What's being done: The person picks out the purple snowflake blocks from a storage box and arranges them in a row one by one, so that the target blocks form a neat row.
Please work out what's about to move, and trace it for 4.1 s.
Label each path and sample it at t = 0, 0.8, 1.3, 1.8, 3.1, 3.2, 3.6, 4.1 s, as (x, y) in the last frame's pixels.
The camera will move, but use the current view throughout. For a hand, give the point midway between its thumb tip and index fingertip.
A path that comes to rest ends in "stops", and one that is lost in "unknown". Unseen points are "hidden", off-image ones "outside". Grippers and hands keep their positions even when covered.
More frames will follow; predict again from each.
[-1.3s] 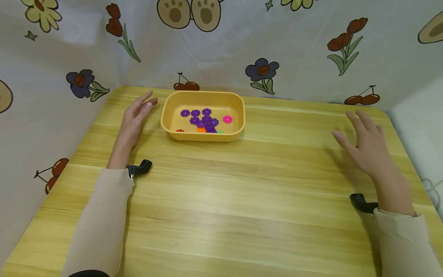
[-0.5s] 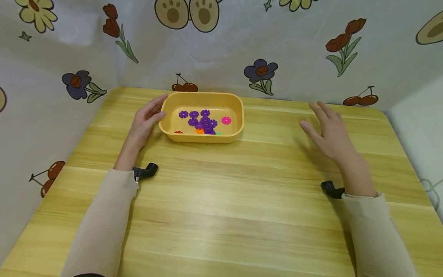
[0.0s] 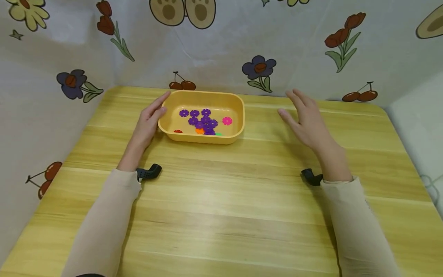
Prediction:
purple snowflake block: (208, 126) (208, 126) (208, 126) (208, 126) (208, 121) (211, 117) (216, 110) (243, 101)
right hand: (287, 101) (247, 96) (225, 103) (209, 121) (208, 122) (208, 119) (215, 110) (242, 100)

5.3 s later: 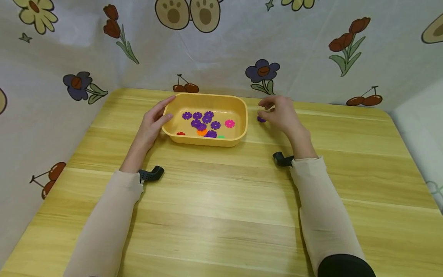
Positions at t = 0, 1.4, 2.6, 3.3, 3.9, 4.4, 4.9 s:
purple snowflake block: (215, 125) (215, 125) (212, 126) (212, 122) (226, 113) (248, 109) (268, 113)
right hand: (262, 109) (214, 128) (211, 128) (211, 124) (227, 114) (249, 109) (269, 113)

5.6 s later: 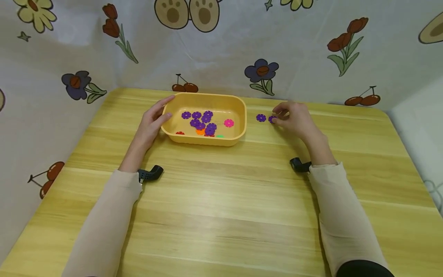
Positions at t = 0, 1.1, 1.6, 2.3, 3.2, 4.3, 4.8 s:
purple snowflake block: (210, 132) (210, 132) (210, 132) (211, 128) (215, 117) (255, 105) (278, 110)
right hand: (277, 116) (223, 109) (212, 123) (208, 129) (214, 119) (256, 104) (279, 109)

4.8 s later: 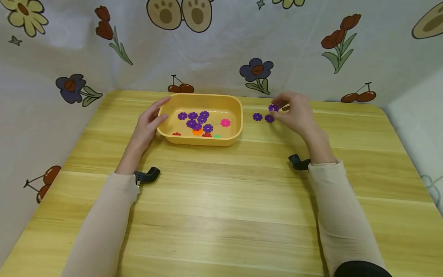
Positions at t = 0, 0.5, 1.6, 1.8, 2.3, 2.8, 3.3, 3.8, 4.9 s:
purple snowflake block: (273, 109) (280, 117) stops
right hand: (275, 108) (282, 116) (269, 103) (261, 102) (237, 102) (218, 112) (208, 124) (208, 129) (208, 124)

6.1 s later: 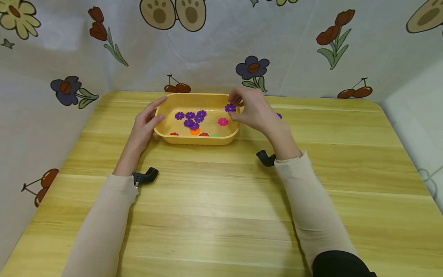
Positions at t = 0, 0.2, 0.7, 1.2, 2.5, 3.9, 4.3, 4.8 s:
purple snowflake block: (230, 108) (238, 107) (262, 106) (284, 111) (287, 117) stops
right hand: (232, 108) (240, 107) (266, 107) (287, 110) (283, 107) (226, 103) (210, 111) (193, 121)

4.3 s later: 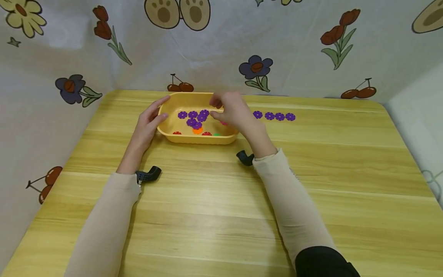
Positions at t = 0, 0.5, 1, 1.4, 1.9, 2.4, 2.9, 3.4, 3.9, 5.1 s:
purple snowflake block: (197, 125) (197, 125) (196, 124) (196, 124) (199, 120) (208, 112) (227, 104) (253, 101) (285, 104) (301, 115)
right hand: (213, 110) (196, 120) (195, 125) (197, 125) (198, 121) (207, 113) (227, 104) (255, 101) (287, 104) (303, 116)

